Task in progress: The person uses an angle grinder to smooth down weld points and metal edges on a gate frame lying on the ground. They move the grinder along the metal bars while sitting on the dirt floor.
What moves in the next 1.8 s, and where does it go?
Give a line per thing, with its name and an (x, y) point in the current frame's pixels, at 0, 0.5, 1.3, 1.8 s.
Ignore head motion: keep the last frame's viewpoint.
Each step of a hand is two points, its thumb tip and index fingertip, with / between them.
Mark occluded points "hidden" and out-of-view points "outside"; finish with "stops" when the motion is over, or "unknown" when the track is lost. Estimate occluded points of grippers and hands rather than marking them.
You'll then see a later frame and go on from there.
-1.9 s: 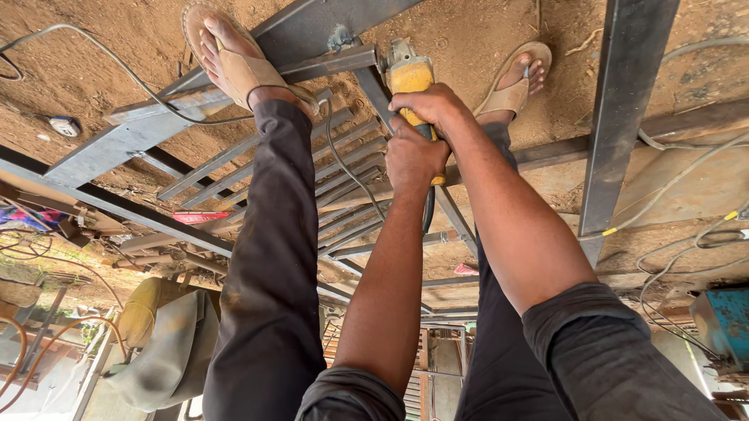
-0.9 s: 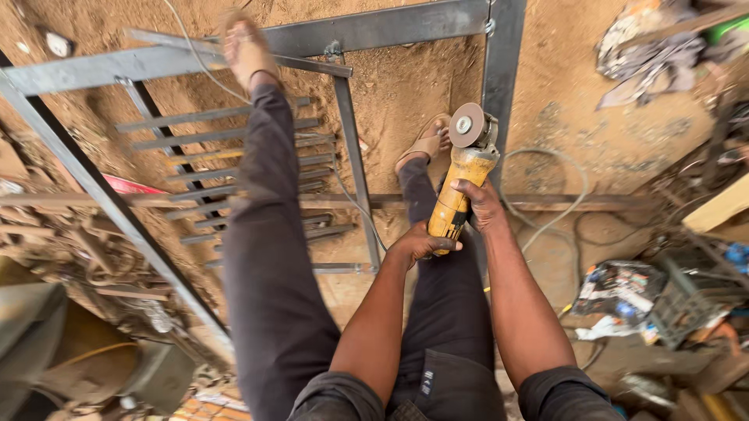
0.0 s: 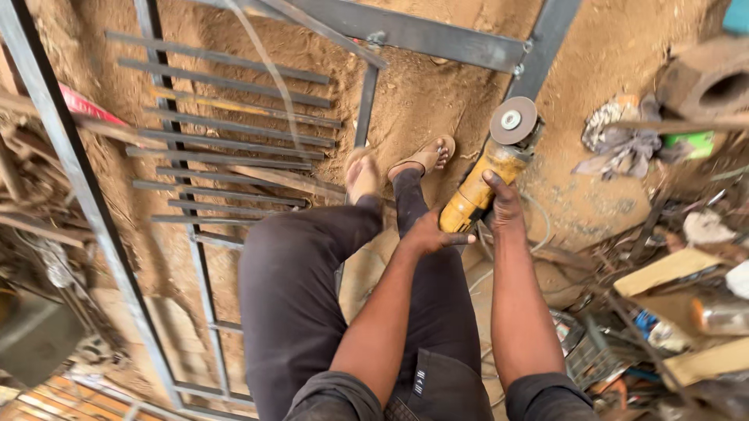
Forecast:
yellow angle grinder: (489, 173) (667, 104) outside outside
left hand: (473, 241)/(453, 211) (438, 171)/(414, 160) (359, 82)/(342, 73) outside
right hand: (486, 175)/(485, 160) (567, 75)/(594, 53) outside outside

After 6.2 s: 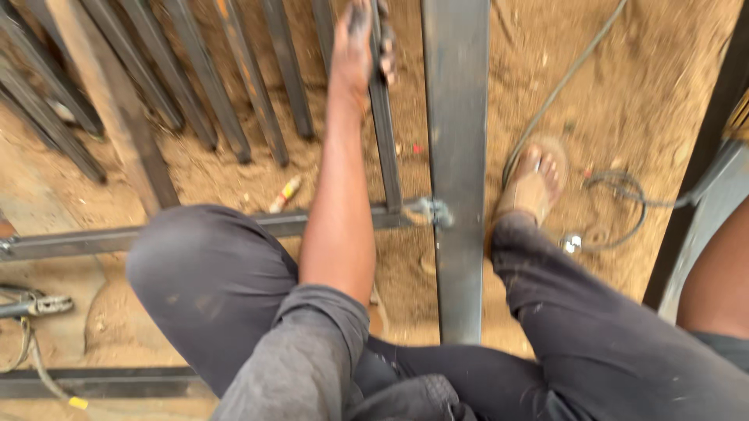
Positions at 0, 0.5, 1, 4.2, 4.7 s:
square steel tube: (374, 64) (366, 38) (362, 24) (309, 47) (368, 75)
left hand: outside/(377, 14) outside/(381, 35) (367, 11)/(378, 39) (311, 22)/(329, 34) (366, 69)/(376, 52)

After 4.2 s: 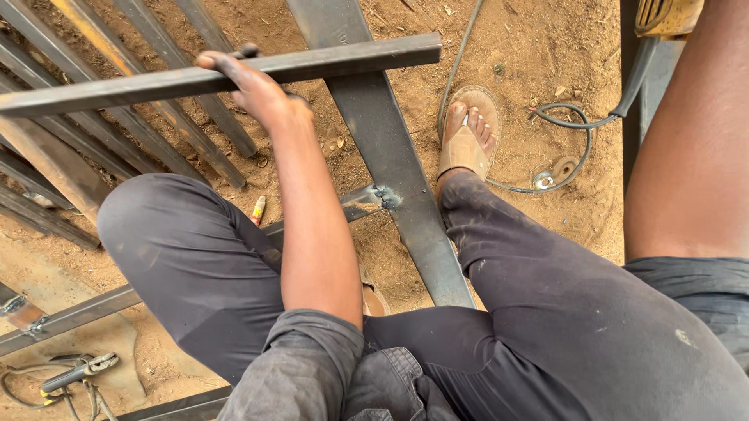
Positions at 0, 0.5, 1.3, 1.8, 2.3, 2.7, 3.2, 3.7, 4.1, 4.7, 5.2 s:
yellow angle grinder: hidden hidden (726, 150) (707, 143) (718, 153) (647, 135) (637, 82) (608, 78) (602, 72) (603, 61) (607, 38)
square steel tube: (217, 80) (273, 91) (273, 91) (273, 91) (273, 91) (269, 93) (292, 59) (283, 64) (288, 68) (295, 62) (300, 71)
left hand: (206, 58)/(238, 58) (266, 88)/(284, 62) (655, 221)/(645, 116) (531, 227)/(564, 162) (475, 195)/(480, 147) (307, 104)/(278, 89) (318, 64)/(299, 76) (331, 62)/(287, 77) (341, 63)/(294, 79) (336, 55)/(291, 96) (323, 58)/(292, 91)

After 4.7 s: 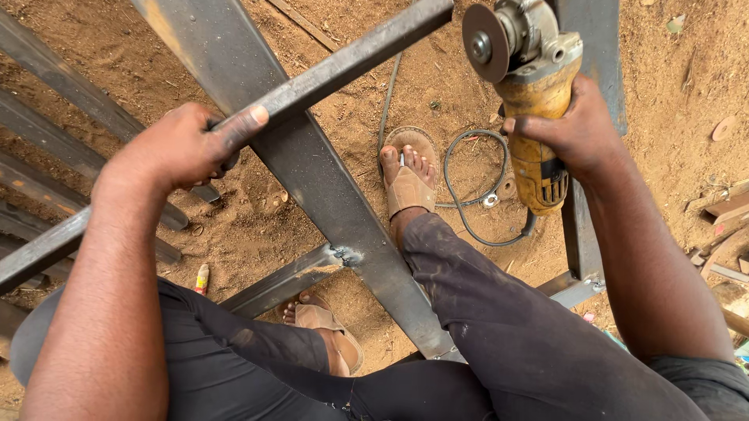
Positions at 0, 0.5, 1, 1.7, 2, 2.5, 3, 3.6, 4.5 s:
yellow angle grinder: (536, 105) (538, 87) (539, 75) (528, 67) (524, 66) (525, 59) (528, 55) (528, 55) (529, 61)
square steel tube: (217, 140) (223, 142) (204, 124) (188, 124) (184, 124) (187, 122) (182, 122) (171, 126) (164, 126)
left hand: (264, 123)/(218, 171) (248, 128)/(217, 154) (247, 108)/(203, 149) (250, 107)/(190, 130) (249, 109)/(189, 135) (251, 109)/(190, 133) (252, 105)/(190, 126) (259, 101)/(192, 120) (258, 101)/(189, 123)
right hand: (509, 128)/(516, 97) (513, 112)/(519, 80) (513, 104)/(517, 70) (503, 90)/(512, 55) (500, 91)/(519, 51) (497, 85)/(510, 50) (500, 80)/(507, 46) (500, 82)/(513, 44) (505, 89)/(514, 55)

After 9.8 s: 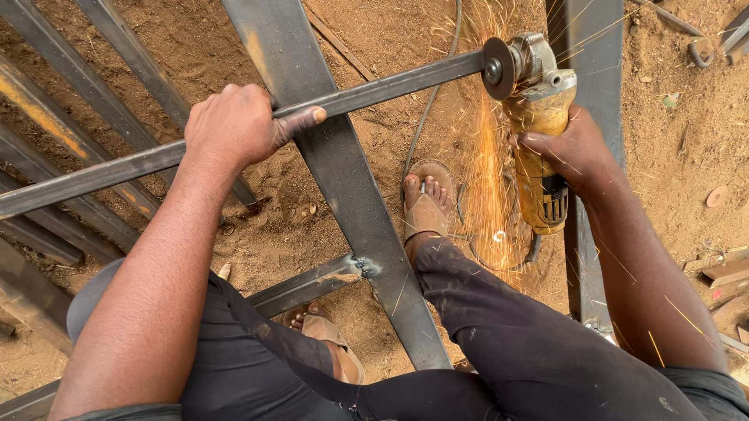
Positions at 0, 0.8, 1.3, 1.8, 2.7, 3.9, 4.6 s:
yellow angle grinder: (541, 123) (538, 125) (537, 127) (536, 129) (533, 130) (533, 123) (540, 148)
right hand: (522, 141)/(534, 118) (523, 141)/(528, 118) (518, 143)/(527, 122) (518, 145)/(525, 124) (516, 144)/(520, 124) (517, 142)/(523, 118) (521, 166)/(524, 140)

